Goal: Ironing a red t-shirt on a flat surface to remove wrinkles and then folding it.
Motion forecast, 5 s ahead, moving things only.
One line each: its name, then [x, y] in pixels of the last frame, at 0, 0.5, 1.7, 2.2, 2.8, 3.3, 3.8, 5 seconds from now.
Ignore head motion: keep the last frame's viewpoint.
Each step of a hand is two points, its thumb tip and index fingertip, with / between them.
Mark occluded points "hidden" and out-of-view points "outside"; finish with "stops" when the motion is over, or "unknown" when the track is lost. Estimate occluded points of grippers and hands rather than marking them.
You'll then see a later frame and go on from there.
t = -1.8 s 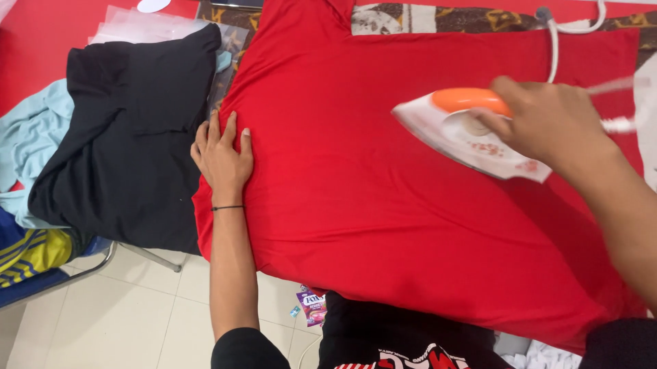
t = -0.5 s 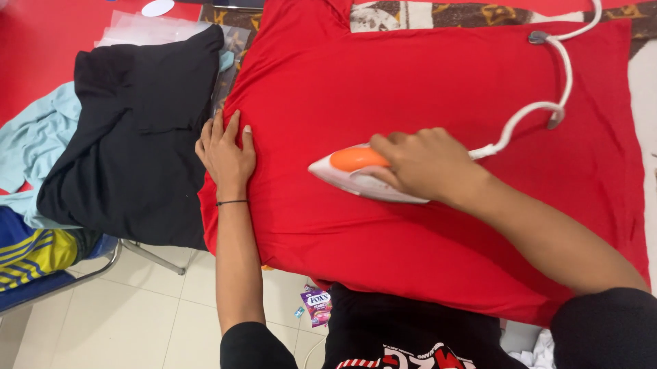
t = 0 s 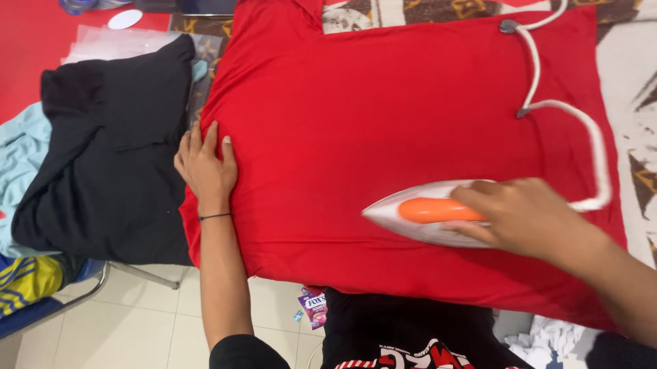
white and orange iron: [447, 213] [581, 223] [473, 84] [485, 88] [497, 117] [405, 85] [356, 87] [429, 123]
left hand: [226, 140]/[214, 123] [227, 140]/[215, 123] [226, 138]/[208, 124] [225, 138]/[207, 126] [226, 139]/[207, 126] [224, 139]/[206, 127] [224, 139]/[206, 127] [229, 140]/[230, 124]
right hand: [452, 230]/[462, 200] [605, 204]/[639, 203] [470, 57]/[500, 50] [489, 55]/[524, 32] [506, 101]/[537, 85] [393, 63]/[426, 49] [338, 70]/[371, 56] [420, 106]/[458, 93]

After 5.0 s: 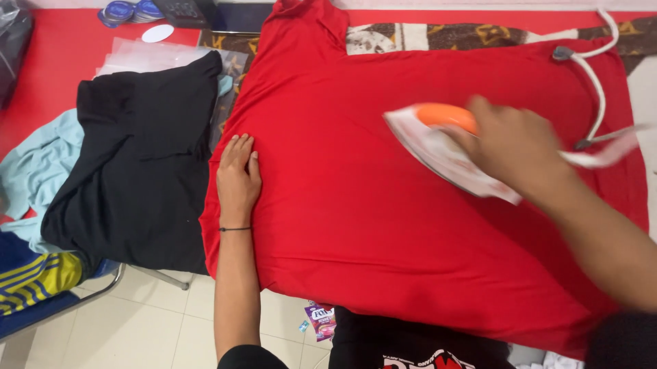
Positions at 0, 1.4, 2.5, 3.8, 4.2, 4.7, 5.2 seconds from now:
white and orange iron: [452, 150] [347, 111] [283, 140] [565, 152] [535, 185] [415, 182] [405, 182]
left hand: [251, 154]/[253, 139] [251, 156]/[251, 140] [198, 162]/[187, 144] [261, 155]/[252, 135] [261, 155]/[251, 136] [259, 156]/[246, 135] [259, 156]/[246, 134]
right hand: [444, 133]/[482, 121] [323, 91]/[359, 77] [253, 131]/[283, 111] [572, 121]/[612, 122] [541, 179]/[569, 165] [411, 183]/[421, 155] [398, 181]/[415, 159]

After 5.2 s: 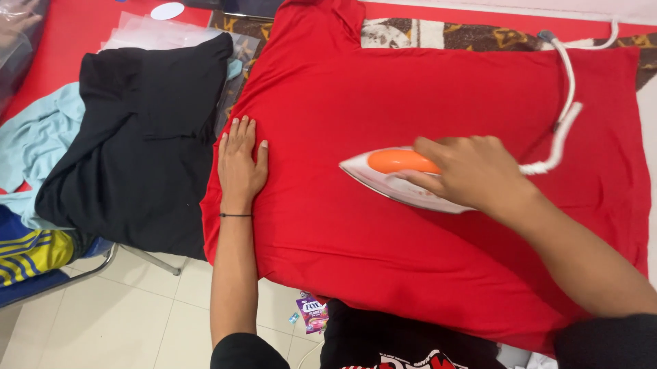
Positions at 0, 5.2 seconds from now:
white and orange iron: [415, 178] outside
left hand: [265, 143]/[253, 120] [268, 91]/[254, 62]
right hand: [407, 177]/[426, 156] outside

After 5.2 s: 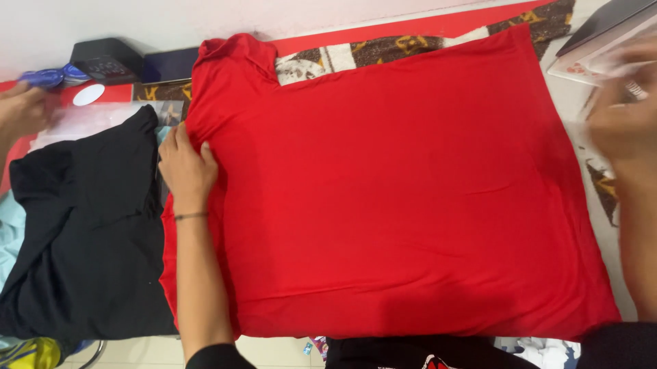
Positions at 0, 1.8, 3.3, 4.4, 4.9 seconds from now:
red t-shirt: [385, 195] [369, 148] [391, 159] stops
left hand: [204, 147]/[183, 124] [212, 85]/[195, 60] [192, 187]/[178, 192] [243, 173]/[222, 150] [244, 173]/[223, 151]
right hand: [622, 72]/[609, 63] [492, 19]/outside [595, 195]/[618, 209] unknown

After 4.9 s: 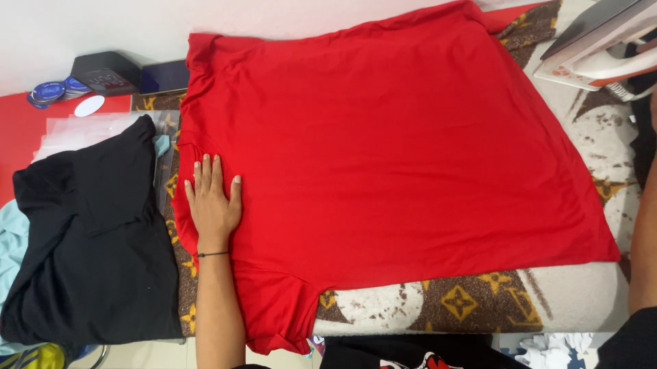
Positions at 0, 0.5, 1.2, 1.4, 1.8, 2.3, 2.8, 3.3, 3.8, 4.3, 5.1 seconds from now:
white and orange iron: [598, 49] [504, 93] [444, 108] [422, 109] [433, 128] [474, 143] [393, 140] [324, 144] [267, 137] [353, 163] [498, 190]
left hand: [238, 178]/[218, 157] [229, 179]/[216, 157] [230, 180]/[215, 159] [231, 180]/[216, 159] [231, 181]/[216, 159] [230, 180]/[215, 159] [222, 180]/[203, 162] [210, 181]/[188, 165] [196, 183]/[182, 170] [198, 182]/[181, 171] [198, 185]/[173, 184]

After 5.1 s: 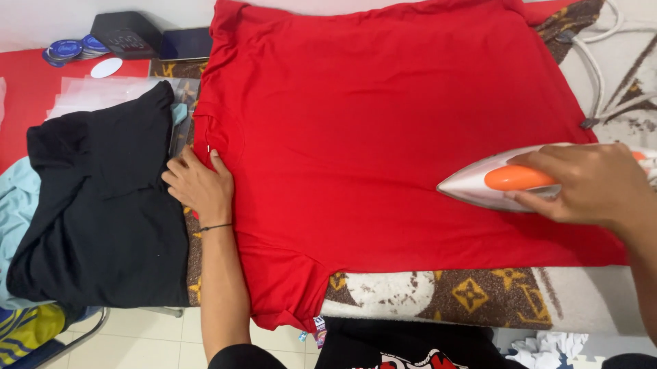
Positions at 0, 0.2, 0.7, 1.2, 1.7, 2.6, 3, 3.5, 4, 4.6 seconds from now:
white and orange iron: [524, 181] [494, 187] [414, 192] [334, 197] [305, 198] [321, 179] [438, 140] [502, 189] [371, 222] [252, 217]
red t-shirt: [390, 144] [390, 144] [390, 144] [390, 144] [390, 144] [390, 144] [390, 144] [390, 144] [390, 144] [371, 147]
left hand: [214, 155]/[190, 152] [210, 158]/[187, 171] [198, 164]/[182, 177] [193, 164]/[186, 176] [150, 171]/[172, 177] [163, 172]/[176, 183] [170, 169]/[181, 183] [172, 170]/[183, 187] [226, 228]/[205, 257] [219, 273]/[211, 274]
right hand: [512, 195]/[518, 161] [478, 194]/[492, 165] [396, 207]/[397, 177] [330, 210]/[322, 168] [321, 198]/[315, 171] [336, 172]/[326, 144] [459, 130]/[466, 101] [540, 193]/[527, 156] [389, 223]/[381, 187] [258, 210]/[249, 185]

